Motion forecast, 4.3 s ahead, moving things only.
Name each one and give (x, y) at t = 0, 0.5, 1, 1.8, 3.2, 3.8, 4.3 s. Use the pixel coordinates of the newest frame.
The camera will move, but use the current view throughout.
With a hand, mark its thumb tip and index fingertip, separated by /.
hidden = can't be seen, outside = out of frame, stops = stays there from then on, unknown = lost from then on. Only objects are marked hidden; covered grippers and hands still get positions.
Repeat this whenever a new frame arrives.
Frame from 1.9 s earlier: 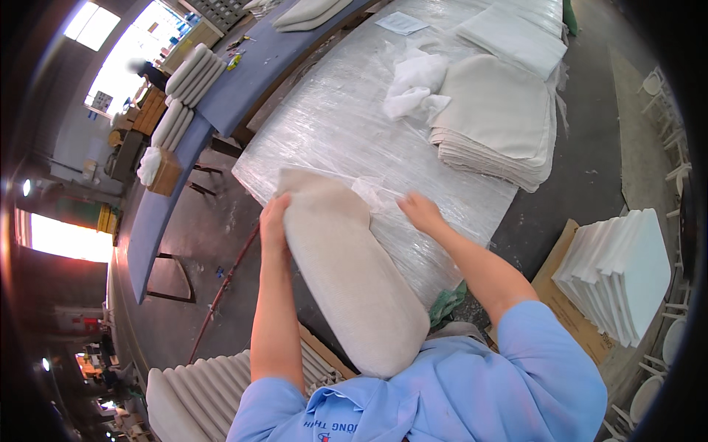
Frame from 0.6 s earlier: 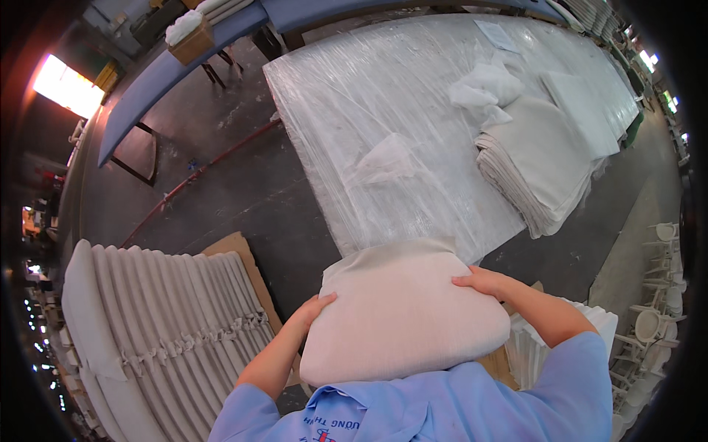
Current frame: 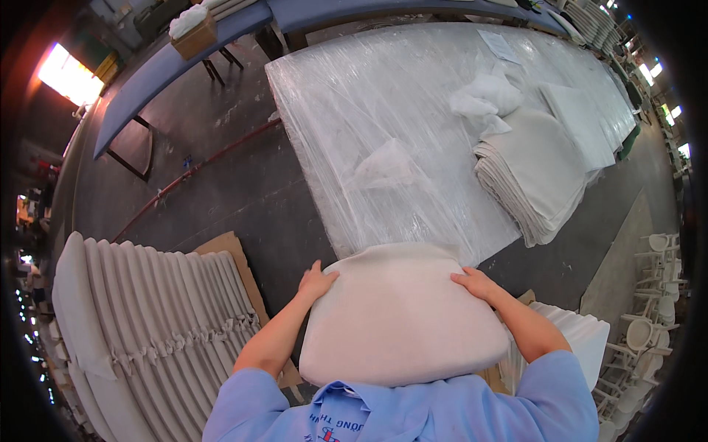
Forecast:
light beige fabric-covered seat cushion: (400, 318) (405, 319) (395, 324) (392, 322) (381, 320) (397, 323) (397, 307)
left hand: (337, 275)/(319, 260) (381, 251)/(381, 243) (390, 247)/(381, 247) (394, 248)/(384, 248) (343, 247)/(335, 253) (347, 289)/(342, 277) (310, 304)/(314, 296)
right hand: (450, 277)/(462, 270) (424, 255)/(421, 238) (404, 240)/(404, 247) (410, 233)/(411, 236) (422, 233)/(425, 241) (408, 294)/(405, 278) (436, 261)/(441, 252)

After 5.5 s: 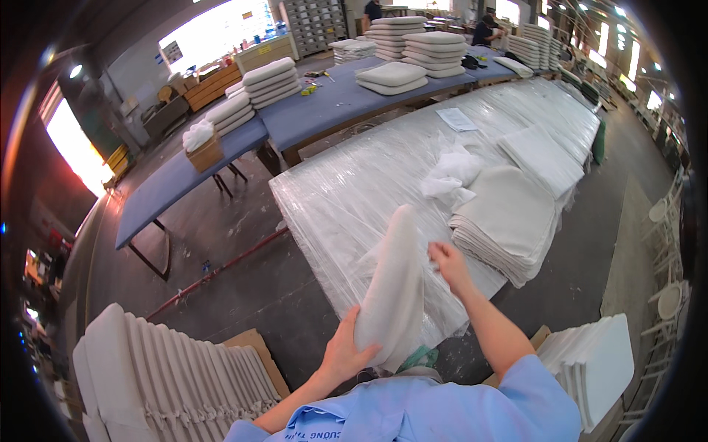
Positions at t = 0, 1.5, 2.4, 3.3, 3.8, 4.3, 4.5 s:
light beige fabric-covered seat cushion: (393, 293) (406, 379) (397, 386) (389, 383) (391, 385) (403, 380) (403, 381)
left hand: (379, 348)/(354, 308) (370, 358)/(374, 350) (388, 329)/(390, 331) (376, 332)/(368, 331) (364, 317)/(356, 324) (352, 319)/(345, 311) (356, 353)/(343, 351)
right hand: (430, 247)/(428, 247) (437, 347)/(439, 335) (413, 324)/(416, 329) (409, 322)/(411, 325) (434, 320)/(437, 322) (451, 314)/(462, 304) (446, 349)/(457, 352)

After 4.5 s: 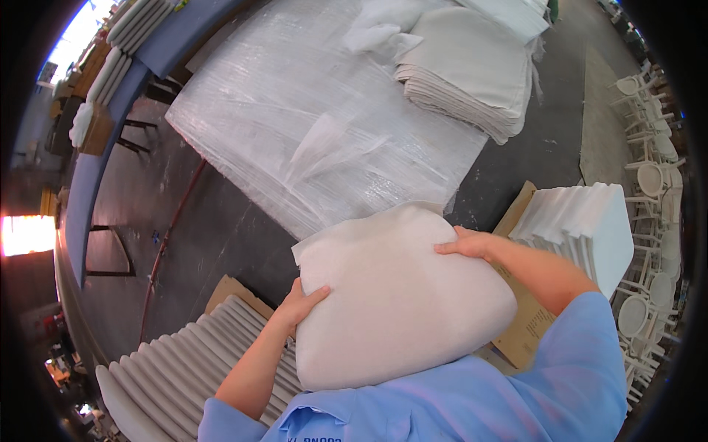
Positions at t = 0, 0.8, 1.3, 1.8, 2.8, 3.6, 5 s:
light beige fabric-covered seat cushion: (395, 298) (397, 301) (345, 256) (364, 235) (368, 212) (377, 216) (402, 211)
left hand: (326, 286)/(311, 283) (312, 252)/(312, 267) (270, 307)/(268, 249) (379, 250)/(331, 191) (377, 98)/(374, 83) (310, 21)/(347, 30) (416, 130)/(381, 61)
right hand: (435, 245)/(447, 239) (419, 217)/(438, 223) (408, 186)/(399, 200) (381, 213)/(380, 177) (347, 28)/(365, 64) (375, 71)/(367, 76) (372, 52)/(367, 57)

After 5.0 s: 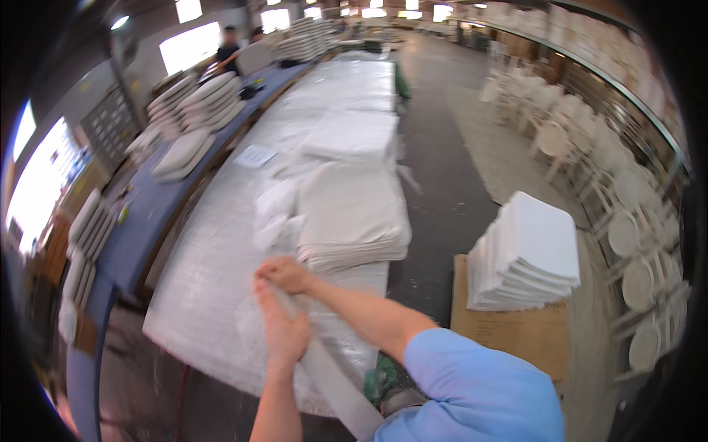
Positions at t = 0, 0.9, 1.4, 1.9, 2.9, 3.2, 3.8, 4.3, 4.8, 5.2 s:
light beige fabric-covered seat cushion: (323, 362) (308, 394) (292, 371) (270, 390) (280, 374) (278, 379) (294, 345) (320, 394) (366, 420) (387, 416)
left hand: (301, 315)/(261, 284) (250, 404)/(246, 399) (275, 384)/(280, 373) (231, 367)/(215, 350) (221, 319)/(211, 314) (208, 316)/(209, 312) (266, 370)/(269, 367) (250, 431)/(262, 422) (321, 441)/(314, 441) (316, 423)/(310, 431)
right hand: (257, 275)/(257, 277) (336, 357)/(327, 361) (303, 399)/(305, 359) (250, 372)/(252, 346) (213, 288)/(223, 296) (324, 358)/(323, 358) (309, 303)/(299, 311) (398, 299)/(379, 314) (395, 381)/(398, 368) (377, 367)/(394, 349)

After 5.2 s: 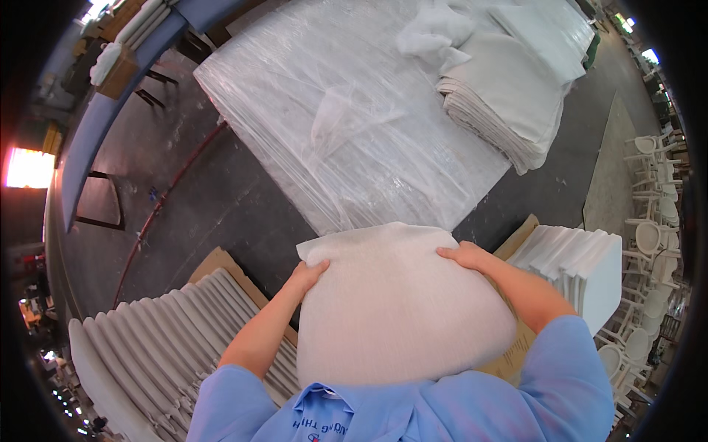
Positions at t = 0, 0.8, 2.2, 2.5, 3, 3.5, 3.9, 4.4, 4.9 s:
light beige fabric-covered seat cushion: (400, 306) (390, 301) (384, 270) (381, 276) (386, 288) (248, 238) (146, 205) (69, 184) (59, 273)
left hand: (329, 261)/(312, 262) (379, 232)/(369, 224) (329, 227)/(325, 225) (326, 260)/(305, 245) (315, 262)/(328, 259) (185, 213)/(192, 186) (116, 203)/(115, 189) (59, 235)/(63, 238) (58, 296)/(67, 316)
right hand: (437, 253)/(458, 248) (393, 227)/(398, 229) (422, 212)/(426, 211) (436, 228)/(442, 202) unknown

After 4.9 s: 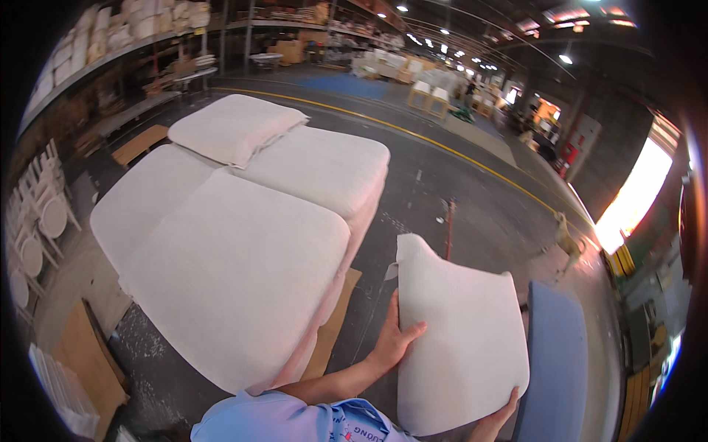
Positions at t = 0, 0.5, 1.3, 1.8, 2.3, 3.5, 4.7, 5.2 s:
light beige fabric-covered seat cushion: (459, 337) (405, 160) (342, 149) (343, 156) (339, 154) (339, 154) hidden hidden
left hand: (426, 323)/(406, 287) (363, 162)/(320, 143) (279, 161)/(247, 171) (271, 165)/(241, 170) (301, 173)/(272, 168) outside (62, 386)/(64, 384) unknown
right hand: (520, 388)/(510, 373) (477, 166)/(469, 160) (383, 122)/(373, 127) (377, 127)/(369, 130) (396, 187)/(388, 185) (289, 433)/(291, 431) (144, 341)/(148, 345) (83, 306)/(85, 307)

